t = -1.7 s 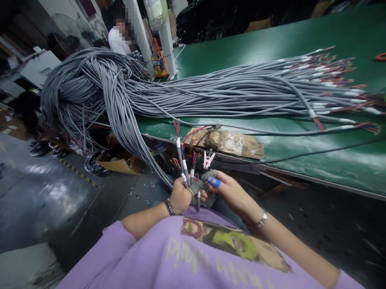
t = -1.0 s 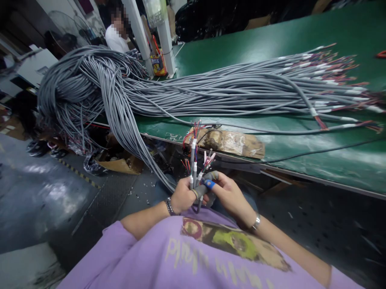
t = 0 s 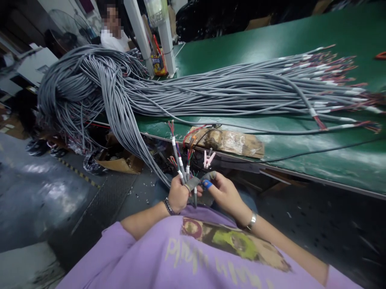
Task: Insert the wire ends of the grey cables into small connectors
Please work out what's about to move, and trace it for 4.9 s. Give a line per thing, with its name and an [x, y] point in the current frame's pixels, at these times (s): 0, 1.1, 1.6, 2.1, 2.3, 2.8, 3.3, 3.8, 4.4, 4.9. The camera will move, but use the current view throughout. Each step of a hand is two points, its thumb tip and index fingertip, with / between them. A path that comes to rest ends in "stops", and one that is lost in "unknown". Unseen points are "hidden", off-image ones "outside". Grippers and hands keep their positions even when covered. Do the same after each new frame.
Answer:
bunch of grey cables with stripped wire ends: [183, 176] [188, 166] [188, 166] [182, 169] [183, 167] [184, 168] [187, 174] [182, 173] [186, 167] [187, 168]
left hand: [203, 179]/[195, 182] [208, 170]/[202, 176] [208, 172]/[201, 177] [203, 171]/[196, 177] [203, 168]/[198, 175] [204, 169]/[199, 176] [207, 182]/[198, 184] [201, 178]/[194, 181] [204, 171]/[198, 177] [206, 172]/[199, 177]
right hand: [202, 179]/[206, 182] [211, 149]/[197, 159] [216, 148]/[199, 159] [207, 154]/[202, 158] [209, 149]/[201, 157] [214, 149]/[201, 157] [204, 179]/[205, 182] [204, 180]/[207, 184] [210, 154]/[210, 165] [211, 149]/[201, 157]

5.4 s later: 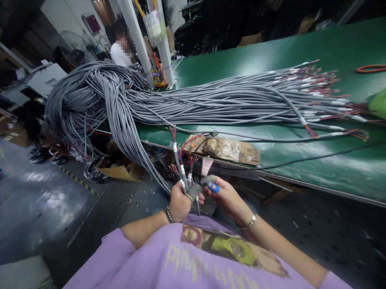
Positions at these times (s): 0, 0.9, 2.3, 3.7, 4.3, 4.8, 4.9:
bunch of grey cables with stripped wire ends: [185, 179] [181, 179] [177, 182] [196, 189] [209, 195] [209, 194] [208, 188]
left hand: [201, 185]/[196, 188] [202, 189]/[201, 185] [197, 193]/[196, 187] [211, 208]/[217, 202] [225, 216]/[222, 204] [225, 217]/[226, 212] [222, 206]/[226, 202]
right hand: [209, 183]/[208, 188] [209, 163]/[205, 173] [216, 164]/[206, 175] [248, 211]/[247, 207] [228, 201]/[229, 202] unknown

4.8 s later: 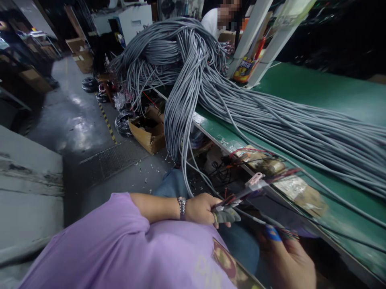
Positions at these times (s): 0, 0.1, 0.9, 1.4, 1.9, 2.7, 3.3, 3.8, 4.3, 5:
bunch of grey cables with stripped wire ends: [229, 201] [230, 196] [215, 186] [206, 175] [209, 180] [208, 177] [205, 175] [205, 176] [216, 171] [220, 173]
left hand: [237, 228]/[236, 226] [241, 219]/[241, 218] [235, 209]/[218, 202] [229, 189]/[215, 191] [227, 199]/[212, 197] [227, 194]/[213, 195] [225, 189]/[212, 194] [225, 192]/[210, 195] [235, 189]/[220, 192] [241, 193]/[224, 194]

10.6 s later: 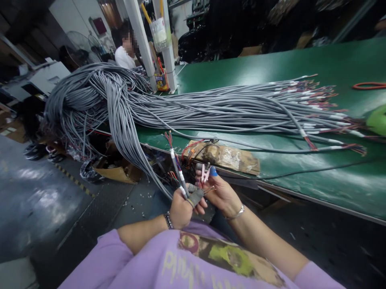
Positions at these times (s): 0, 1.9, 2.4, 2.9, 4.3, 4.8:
left hand: [203, 188]/[200, 198] [201, 191]/[197, 200] [205, 185]/[198, 194] [205, 187]/[198, 195] [202, 196]/[199, 205] [202, 195]/[197, 204]
right hand: [206, 167]/[200, 171] [212, 179]/[206, 188] unknown

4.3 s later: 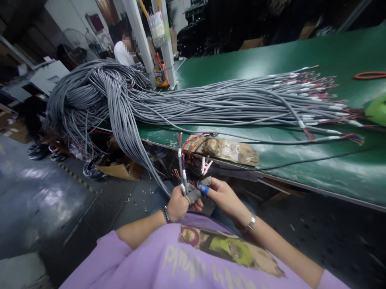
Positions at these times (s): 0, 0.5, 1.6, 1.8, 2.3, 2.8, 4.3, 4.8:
bunch of grey cables with stripped wire ends: [185, 182] [183, 182] [177, 180] [179, 181] [177, 180] [186, 184] [187, 175] [186, 174]
left hand: [202, 189]/[199, 197] [202, 187]/[198, 197] [196, 183]/[191, 189] [198, 186]/[192, 189] [196, 184]/[190, 190] [204, 196]/[194, 203] [206, 182]/[200, 190] [204, 179]/[199, 186]
right hand: [198, 187]/[202, 190] [196, 184]/[199, 188] [202, 183]/[205, 191] [200, 179]/[204, 187] [201, 183]/[202, 188] [193, 186]/[199, 190] [211, 156]/[201, 166] [207, 159]/[195, 167]

